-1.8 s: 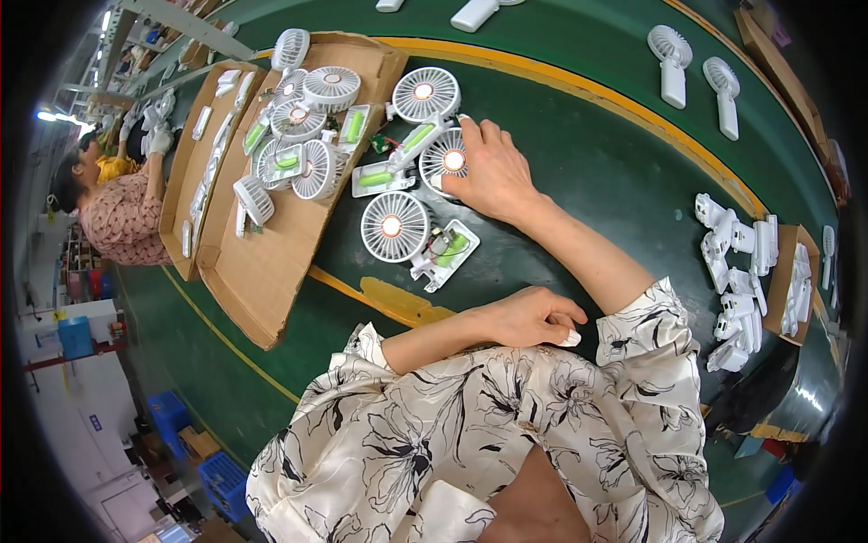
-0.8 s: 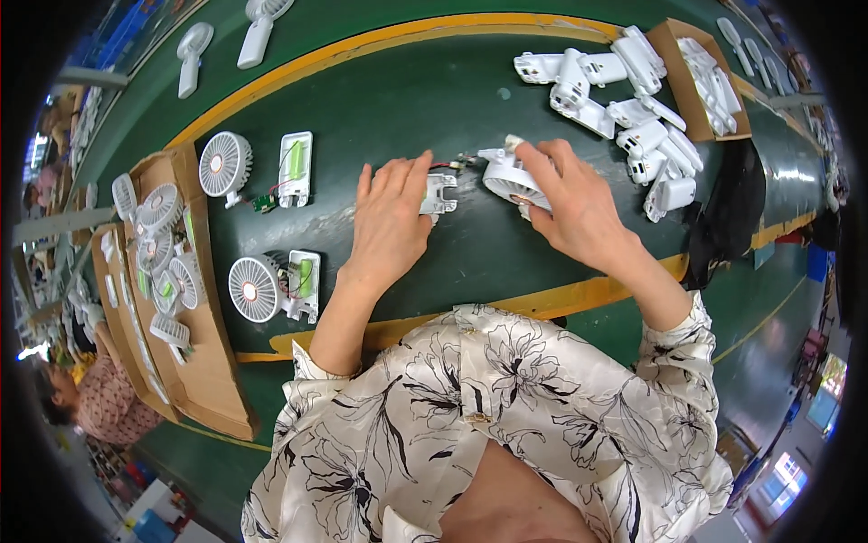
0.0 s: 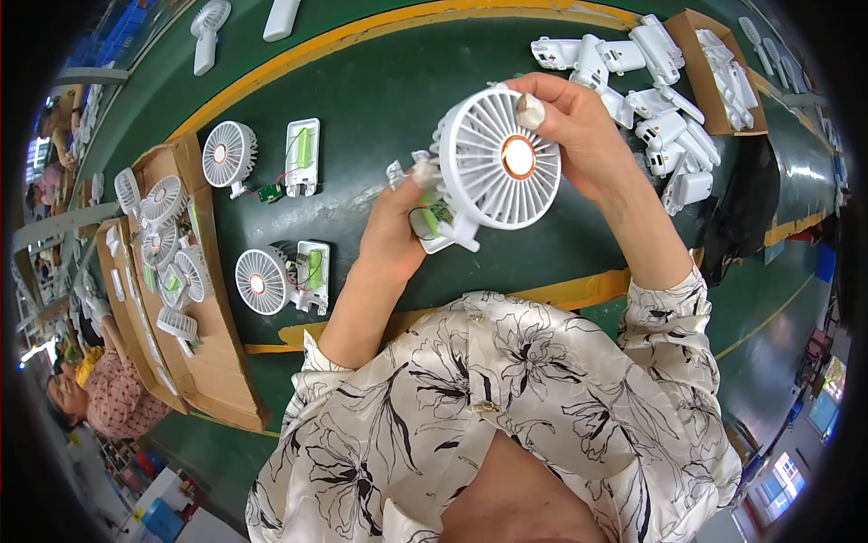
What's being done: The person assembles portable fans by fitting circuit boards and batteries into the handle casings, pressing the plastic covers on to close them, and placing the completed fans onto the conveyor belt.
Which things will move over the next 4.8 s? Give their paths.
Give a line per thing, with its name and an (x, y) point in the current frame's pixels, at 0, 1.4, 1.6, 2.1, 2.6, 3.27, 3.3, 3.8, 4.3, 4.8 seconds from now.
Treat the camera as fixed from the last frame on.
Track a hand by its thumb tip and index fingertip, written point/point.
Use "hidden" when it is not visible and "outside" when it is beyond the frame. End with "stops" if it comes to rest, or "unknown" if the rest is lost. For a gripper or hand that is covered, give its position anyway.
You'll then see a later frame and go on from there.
white round fan head: (499, 159) (499, 133) (498, 132) (434, 114) (449, 117) (450, 117) (450, 116) (449, 123) stops
white handle casing with green battery: (427, 214) (477, 227) (480, 224) (441, 219) (449, 223) (465, 220) stops
small green circuit board: hidden (504, 205) (511, 199) (462, 187) (461, 201) (463, 204) (464, 202) (466, 181) stops
left hand: (418, 165)/(443, 161) (481, 203)/(491, 178) (491, 192)/(497, 176) (436, 174)/(448, 175) (441, 174)/(463, 177) (446, 170)/(466, 165) (445, 169)/(466, 165) (438, 170)/(461, 169) (442, 169)/(462, 169) (440, 171)/(460, 178)
right hand: (516, 105)/(496, 96) (513, 82)/(500, 70) (527, 84)/(519, 63) (483, 192)/(479, 179) (490, 207)/(487, 198) (493, 204)/(491, 197) (493, 202)/(489, 194) (501, 183)/(491, 174) (495, 181)/(491, 175) (494, 186)/(488, 179)

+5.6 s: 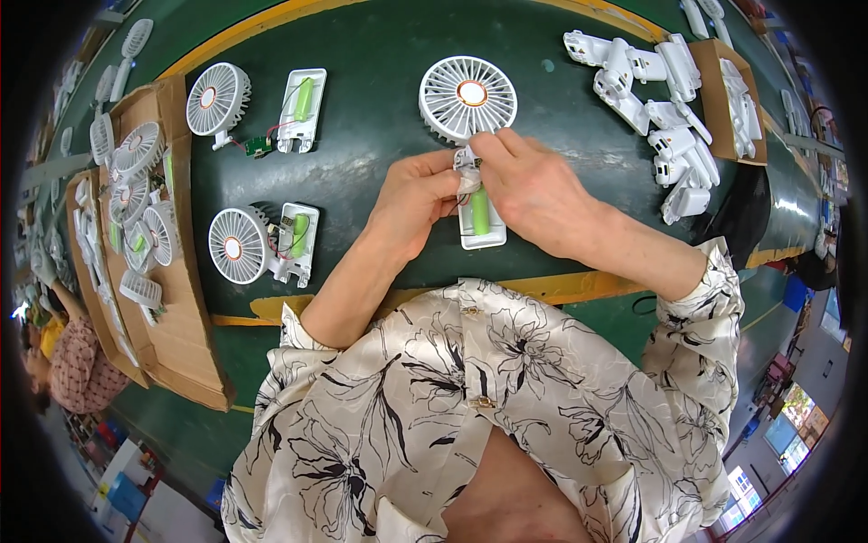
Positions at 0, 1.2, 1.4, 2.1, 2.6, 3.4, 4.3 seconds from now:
white round fan head: (468, 99) (479, 101) (472, 104) (392, 87) (424, 85) (443, 99) (448, 94)
white handle casing with green battery: (479, 206) (484, 207) (481, 212) (472, 155) (475, 171) (479, 198) (481, 153)
small green circuit board: (471, 172) (480, 173) (477, 177) (456, 132) (462, 147) (469, 168) hidden
white plastic handle cover: (647, 65) (647, 65) (647, 65) (647, 65) (647, 65) (641, 63) (462, 188)
left hand: (465, 170)/(480, 161) (477, 160)/(484, 164) (476, 162)/(485, 165) (454, 139)/(457, 118) (457, 146)/(467, 130) (467, 158)/(475, 153) (428, 122)/(468, 135)
right hand: (501, 193)/(501, 181) (511, 178)/(507, 171) (509, 178)/(505, 169) (462, 168)/(496, 113) (481, 171)/(507, 123) (657, 81)/(637, 41) (476, 223)/(490, 160)

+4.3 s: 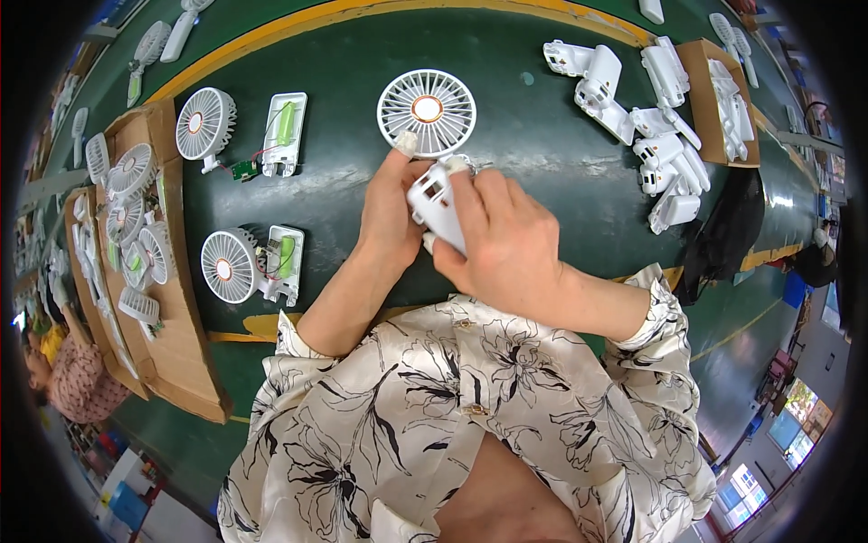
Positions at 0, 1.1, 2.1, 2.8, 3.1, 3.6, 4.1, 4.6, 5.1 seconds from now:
white round fan head: (426, 113) (424, 112) (383, 106) (398, 110) (391, 110) (406, 114) stops
white handle casing with green battery: (460, 171) (458, 195) (445, 205) (449, 202) (450, 203) (458, 203) (455, 200) (454, 171) (453, 196)
white plastic handle cover: (439, 208) (454, 188) (441, 202) (446, 200) (447, 201) (453, 197) (448, 198) (433, 199) (449, 193)
left hand: (405, 142)/(447, 153) (427, 141)/(453, 149) (421, 165)/(435, 149) (424, 159)/(435, 154) (423, 160)/(431, 157) (422, 149)/(439, 154) (402, 140)/(434, 145) (383, 136)/(441, 148) (390, 137)/(439, 144)
right hand: (454, 243)/(465, 180) (455, 211)/(474, 164) (434, 218)/(450, 187) (457, 252)/(479, 192) (449, 254)/(474, 184) (462, 228)/(477, 169) (461, 226)/(468, 167) (451, 235)/(447, 176) (458, 216)/(465, 166)

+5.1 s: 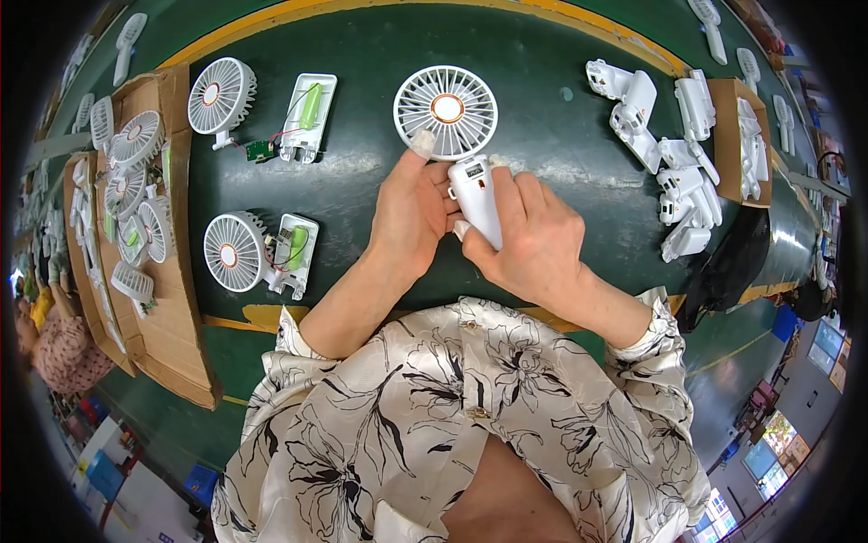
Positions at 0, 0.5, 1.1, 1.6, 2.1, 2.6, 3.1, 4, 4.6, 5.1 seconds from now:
white round fan head: (445, 113) (450, 112) (409, 93) (444, 101) (463, 103) (464, 106) (474, 109) (480, 111) (480, 112) (478, 118)
white handle casing with green battery: (480, 205) (477, 208) (469, 205) (473, 200) (483, 209) (485, 216) (491, 214) (494, 216) (492, 216) (489, 226)
white plastic handle cover: (476, 201) (473, 203) (466, 199) (475, 195) (556, 147) stops
left hand: (423, 136)/(471, 149) (472, 163)/(480, 169) (454, 166)/(461, 141) (464, 154)/(469, 153) (450, 140)/(479, 154) (469, 185)/(479, 164) (485, 212)/(489, 171) (483, 217)/(499, 177) (484, 216)/(497, 179) (479, 191)/(486, 182)
right hand: (483, 226)/(499, 177) (475, 227)/(499, 181) (460, 229)/(480, 210) (472, 222)/(517, 184) (547, 182)/(571, 144) (511, 193)/(510, 178) (514, 200)/(515, 187) (514, 206)/(515, 186) (514, 202)/(509, 178) (511, 203)/(514, 194)

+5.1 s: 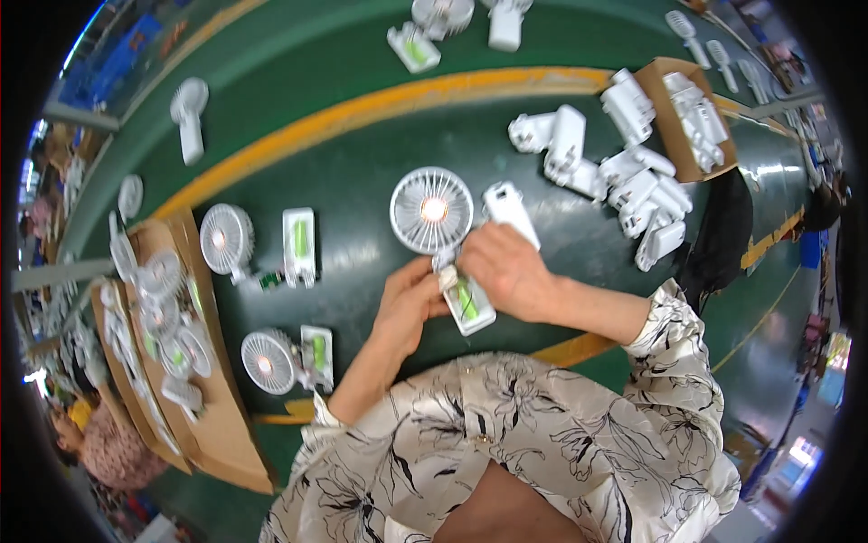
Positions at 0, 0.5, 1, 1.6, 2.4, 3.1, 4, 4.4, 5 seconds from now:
white round fan head: (431, 210) (413, 213) (402, 207) (390, 218) (402, 214) (418, 220) stops
white handle casing with green battery: (465, 299) (458, 292) (448, 288) (445, 296) (450, 296) (455, 307) (470, 297) stops
small green circuit board: (448, 267) (443, 270) (436, 262) (429, 273) (437, 273) (446, 280) (455, 273) stops
white round fan head: (442, 12) (442, 12) (410, 58) (287, 214) stops
white handle casing with green battery: (414, 49) (414, 49) (336, 96) (345, 322) stops
left hand: (448, 273)/(455, 261) (444, 266)/(453, 259) (433, 262)/(443, 250) (427, 272)/(438, 257) (431, 274)/(434, 255) (439, 276)/(449, 266) (447, 271)/(459, 261) stops
right hand: (477, 275)/(477, 268) (443, 73)/(463, 60) (352, 127)/(370, 102) (480, 228)/(470, 190) (481, 293)/(468, 266) (500, 288)/(471, 274) (510, 281)/(512, 246) (498, 311)/(489, 296) (508, 253)/(520, 207)

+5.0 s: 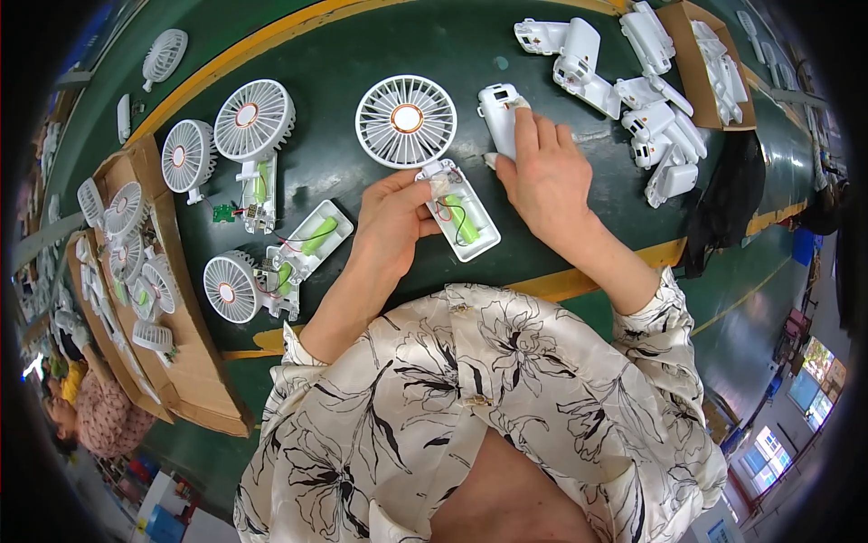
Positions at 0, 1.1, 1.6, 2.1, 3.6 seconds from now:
white round fan head: (406, 121) (380, 125) (378, 124) (358, 86) (382, 64)
white handle casing with green battery: (460, 213) (428, 208) (425, 204) (446, 188) (465, 165)
white plastic handle cover: (503, 122) (443, 202) (441, 200) (439, 194) (454, 166)
left hand: (430, 178)/(446, 171) (381, 142)/(448, 159) (408, 142)/(450, 158) (411, 166)/(422, 141) (436, 161)/(433, 124)
right hand: (504, 164)/(520, 114) (473, 234)/(473, 172) (466, 228)/(466, 175) (455, 218)/(477, 169) (438, 189)/(439, 167)

